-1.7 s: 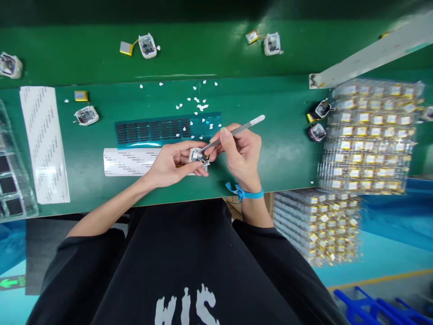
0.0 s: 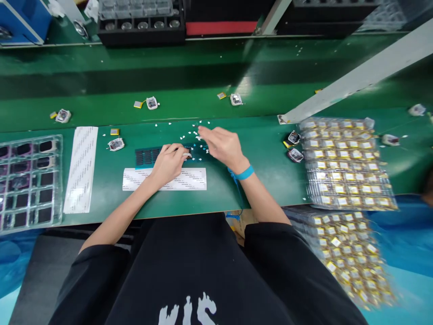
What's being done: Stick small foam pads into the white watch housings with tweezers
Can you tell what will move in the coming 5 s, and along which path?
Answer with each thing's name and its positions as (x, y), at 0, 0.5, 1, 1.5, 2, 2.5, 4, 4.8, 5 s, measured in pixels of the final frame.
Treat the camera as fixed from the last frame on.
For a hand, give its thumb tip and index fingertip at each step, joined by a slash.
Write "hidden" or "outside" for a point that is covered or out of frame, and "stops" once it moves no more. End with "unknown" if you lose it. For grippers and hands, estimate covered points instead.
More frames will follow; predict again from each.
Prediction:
metal tweezers: (204, 138) (202, 147) (192, 162) (193, 164) (197, 168) (203, 160) (200, 154) (206, 156) (203, 164)
white watch housing with battery: (185, 154) (159, 134) (168, 142) (170, 144) (170, 143) (119, 112) (93, 111) stops
white watch housing with battery: (152, 103) (152, 103) (152, 103) (152, 103) (152, 103) (152, 103) (183, 157) (189, 162) (188, 165)
left hand: (184, 155)/(189, 157) (158, 130)/(160, 135) (171, 143)/(161, 148) (173, 145)/(166, 148) (174, 143)/(165, 139) (129, 117)/(122, 110) (192, 150)/(188, 146) (199, 160)/(196, 156) (200, 160)/(194, 160)
right hand: (203, 138)/(192, 136) (193, 150)/(185, 146) (186, 163)/(176, 159) (184, 165)/(175, 161) (188, 162)/(178, 154) (195, 156)/(185, 148) (195, 154)/(188, 153) (197, 152)/(191, 152) (197, 155)/(188, 155)

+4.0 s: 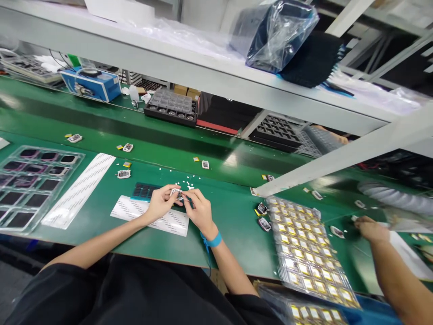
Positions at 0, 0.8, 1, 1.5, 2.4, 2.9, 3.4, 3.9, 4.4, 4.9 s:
metal tweezers: (189, 199) (193, 201) (189, 208) (189, 205) (187, 207) (193, 193) (206, 194) (207, 225) (208, 227) (216, 217)
white watch housing with battery: (177, 194) (180, 199) (179, 200) (180, 198) (179, 199) (184, 199) (190, 200) (183, 214) (184, 214) (194, 210)
left hand: (184, 193)/(181, 189) (187, 202)/(185, 199) (187, 201)/(183, 202) (185, 202)/(183, 193) (185, 199)/(179, 199) (188, 201)/(179, 199) (190, 203)/(185, 202) (180, 215)/(179, 216) (180, 216)/(180, 217) (190, 218)/(191, 210)
right hand: (185, 197)/(179, 194) (186, 196)/(182, 194) (186, 198)/(179, 197) (188, 197)/(181, 191) (190, 200)/(181, 197) (182, 195)/(183, 201) (206, 190)/(197, 203) (205, 217)/(194, 227) (204, 222)/(193, 226) (217, 211)/(204, 216)

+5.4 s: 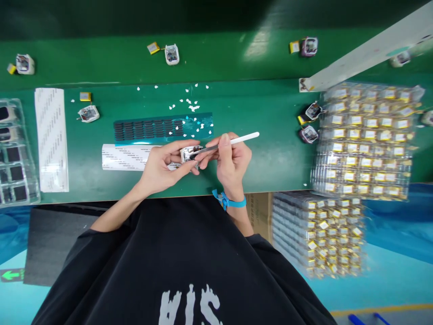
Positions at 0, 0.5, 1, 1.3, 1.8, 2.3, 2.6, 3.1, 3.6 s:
metal tweezers: (225, 144) (221, 144) (218, 144) (238, 125) (202, 114) (207, 111) (200, 129) (196, 144) (196, 149)
white watch housing with battery: (190, 155) (188, 156) (186, 158) (177, 148) (176, 134) (160, 108) (168, 111) (164, 111) (167, 116)
left hand: (200, 163)/(201, 145) (197, 163)/(199, 146) (190, 158)/(197, 150) (179, 148)/(182, 143) (172, 136)/(180, 130) (162, 110)/(166, 111) (169, 110)/(170, 118) (167, 113)/(157, 121) (170, 116)/(158, 125)
right hand: (223, 135)/(208, 147) (218, 136)/(204, 149) (211, 139)/(198, 151) (224, 122)/(209, 127) (189, 119)/(183, 123) (201, 115)/(190, 107) (192, 129)/(182, 124) (184, 142)/(174, 141) (187, 142)/(173, 139)

